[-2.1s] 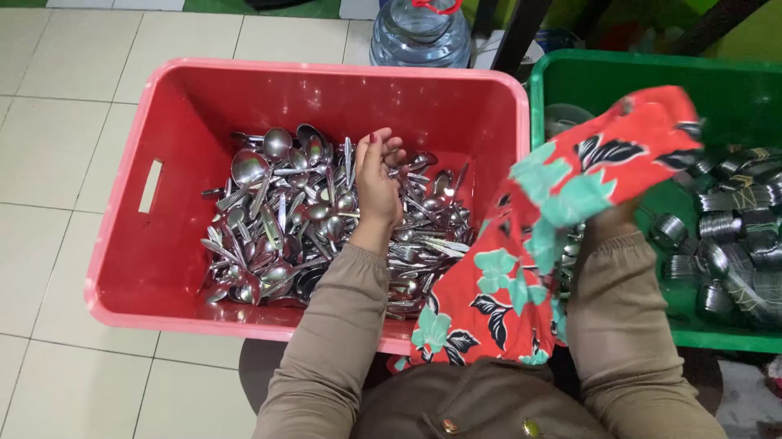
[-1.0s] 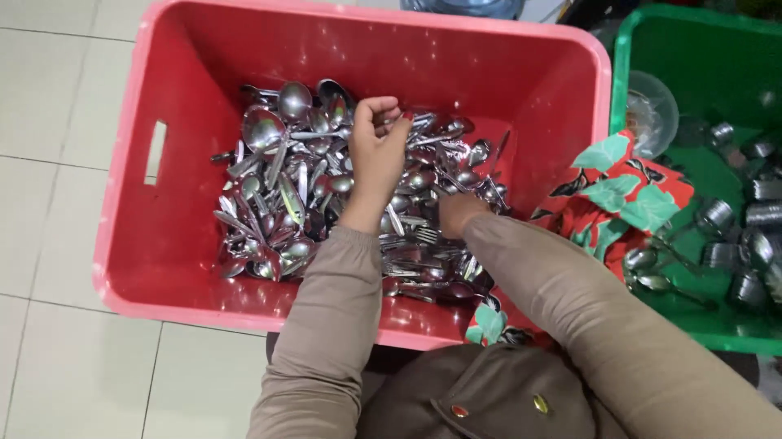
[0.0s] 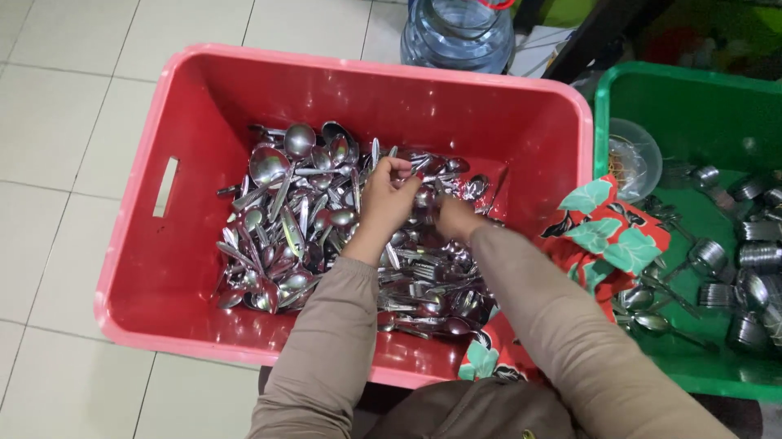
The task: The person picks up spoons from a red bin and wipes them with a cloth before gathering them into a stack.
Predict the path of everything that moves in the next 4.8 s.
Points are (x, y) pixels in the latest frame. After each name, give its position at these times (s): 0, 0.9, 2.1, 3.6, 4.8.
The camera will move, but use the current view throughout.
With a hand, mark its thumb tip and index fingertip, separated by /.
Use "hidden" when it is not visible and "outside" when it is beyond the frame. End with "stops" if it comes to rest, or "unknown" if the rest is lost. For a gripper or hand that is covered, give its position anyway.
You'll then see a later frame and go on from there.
stack of metal spoons: (403, 182) (379, 181) (376, 166) (364, 185) (355, 184)
left hand: (416, 176)/(407, 166) (375, 151)/(372, 140) (384, 151)/(385, 148) (364, 153)/(352, 154) (322, 149)/(322, 142)
right hand: (434, 223)/(434, 217) (431, 249)/(430, 245) (443, 281)/(438, 268) (444, 133)/(441, 130) (412, 162)/(389, 180)

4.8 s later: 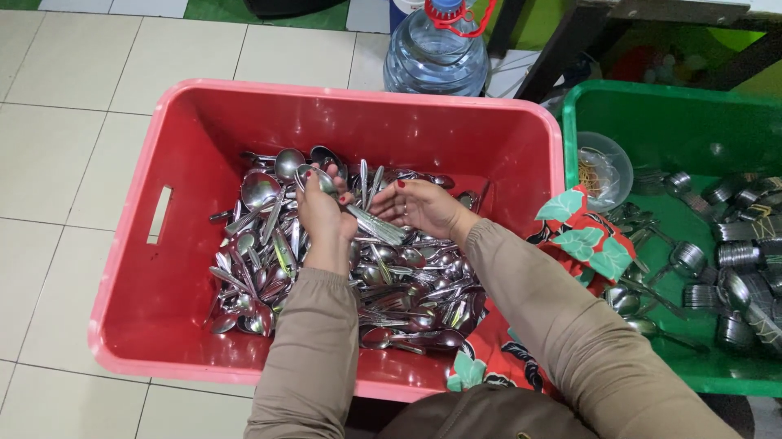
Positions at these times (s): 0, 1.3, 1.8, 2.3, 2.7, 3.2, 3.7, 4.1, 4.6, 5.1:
stack of metal spoons: (346, 206) (357, 215) (366, 236) (381, 229) (365, 229) (352, 218) (355, 221) (359, 223) stops
left hand: (312, 174)/(312, 167) (316, 165)/(331, 167) (349, 172)/(357, 172) (382, 179)/(384, 178) (342, 158)/(364, 174) (294, 163)/(340, 171) (303, 157)/(344, 172) (311, 161)/(349, 175) (316, 161)/(352, 175) (318, 160)/(353, 175)
right hand: (398, 183)/(377, 201) (408, 261)/(400, 254) (409, 187)/(399, 187) (389, 189)/(380, 166) (421, 174)/(420, 160) (411, 248)/(392, 230) (409, 232)/(398, 222) (409, 251)/(401, 227) (402, 260)/(397, 243) (414, 249)/(402, 241)

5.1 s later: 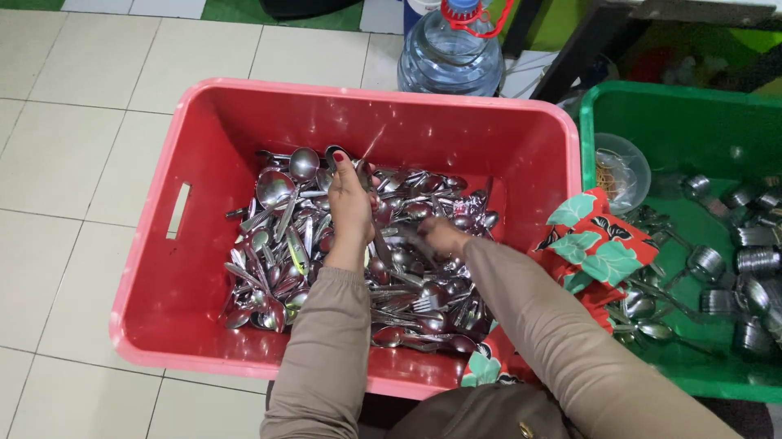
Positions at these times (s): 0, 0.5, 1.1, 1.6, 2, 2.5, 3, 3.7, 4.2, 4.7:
stack of metal spoons: (375, 222) (374, 218) (390, 226) (414, 213) (443, 223) (456, 218) (466, 215) (466, 206) (467, 205) (478, 195)
left hand: (334, 156)/(367, 172) (330, 153)/(368, 169) (370, 160)/(387, 175) (417, 178)/(412, 183) (445, 193)/(448, 197) (440, 191)/(453, 199) (443, 189)/(458, 196) (461, 217)/(447, 174) (475, 218)/(468, 204) (473, 240)/(471, 223)
right hand: (426, 247)/(414, 239) (483, 208)/(480, 201) (462, 224)/(463, 219) (450, 218)/(450, 214) (463, 220)/(458, 207) (465, 217)/(471, 187) (473, 207)/(472, 190) (466, 215)/(459, 192) (465, 208)/(464, 186) (479, 192)/(480, 174)

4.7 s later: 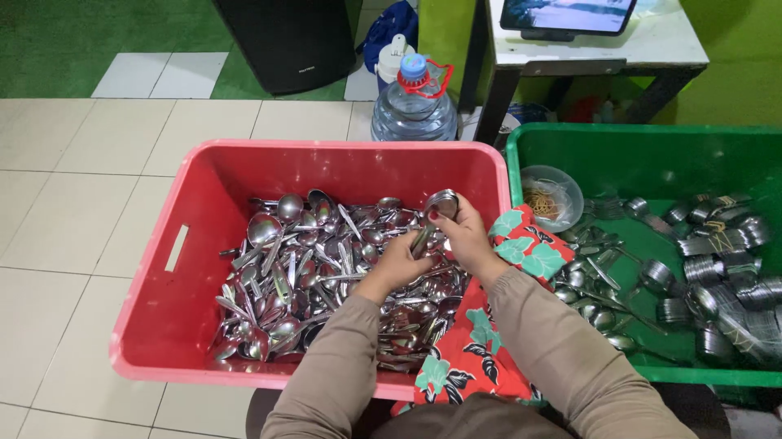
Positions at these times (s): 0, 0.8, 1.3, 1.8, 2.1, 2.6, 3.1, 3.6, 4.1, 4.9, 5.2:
stack of metal spoons: (431, 219) (430, 218) (432, 218) (432, 222) (421, 236) (404, 226) (424, 222) (453, 230) (420, 217) stops
left hand: (431, 261)/(430, 246) (424, 253)/(427, 243) (424, 258)/(428, 249) (439, 244)/(431, 249) (427, 244)/(429, 240) (417, 233)/(417, 238) (446, 244)/(435, 248) (472, 267)/(460, 247) (443, 242)/(438, 241) (443, 244)/(438, 229) (442, 245)/(439, 238)
right hand: (431, 217)/(431, 201) (434, 214)/(432, 199) (436, 214)/(434, 198) (435, 223)/(428, 197) (429, 237)/(416, 209) (431, 236)/(422, 218) (546, 235)/(560, 219) (512, 227)/(517, 212) (513, 224)/(492, 216) (485, 225)/(468, 207) (474, 223)/(469, 192)

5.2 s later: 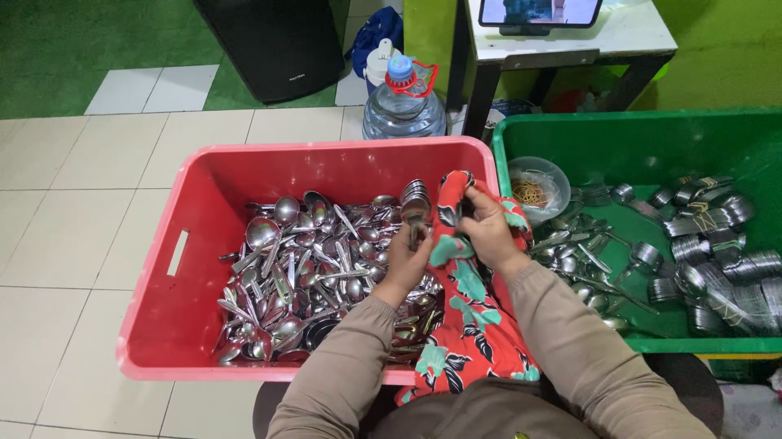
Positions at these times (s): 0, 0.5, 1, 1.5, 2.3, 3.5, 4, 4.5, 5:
red floral cloth: (472, 293) (465, 285) (469, 294) (468, 285) (471, 288) (480, 267) (483, 268) (475, 279) (476, 283)
stack of metal spoons: (415, 211) (428, 211) (425, 205) (433, 203) (472, 209) (433, 187) (445, 192) (460, 200) (440, 193)
left hand: (432, 238)/(429, 232) (447, 240)/(448, 230) (441, 228)/(444, 221) (432, 223)/(450, 220) (459, 245)/(470, 250) (437, 222)/(440, 212) (446, 229)/(448, 216) (457, 242)/(464, 223) (458, 238)/(453, 222)
right hand: (460, 214)/(454, 184) (459, 221)/(453, 194) (468, 210)/(450, 195) (465, 220)/(471, 173) (461, 216)/(472, 186) (512, 198)/(498, 156) (520, 175)/(517, 142) (471, 212)/(496, 157) (482, 198)/(485, 179)

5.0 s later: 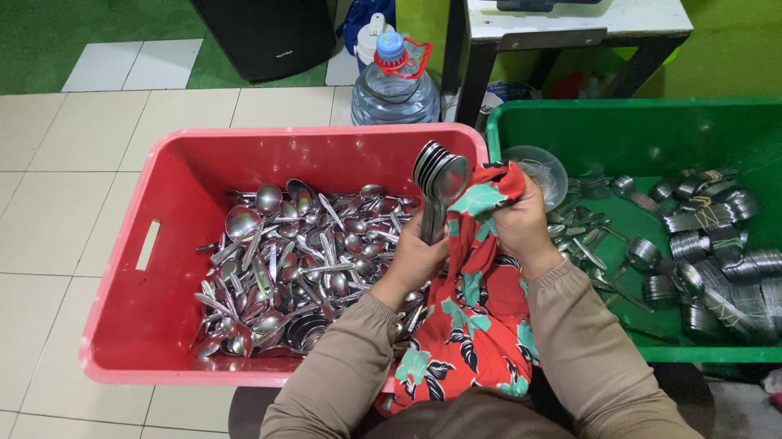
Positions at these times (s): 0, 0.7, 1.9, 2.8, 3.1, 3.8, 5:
stack of metal spoons: (436, 189) (440, 193) (416, 189) (410, 187) (405, 184) (472, 199) (443, 185)
metal spoon: hidden (487, 211) (479, 186) (522, 166) (553, 163) hidden hidden
left hand: (454, 237)/(450, 220) (462, 238)/(451, 229) (447, 229)/(435, 221) (439, 229)/(427, 222) (432, 221)/(423, 218) (457, 250)/(469, 232) (449, 234)/(449, 221)
right hand: (481, 196)/(485, 176) (530, 179)/(523, 184) (461, 209)/(460, 196) (469, 206)/(465, 192) (462, 212)/(455, 197) (470, 213)/(479, 168) (483, 202)/(495, 162)

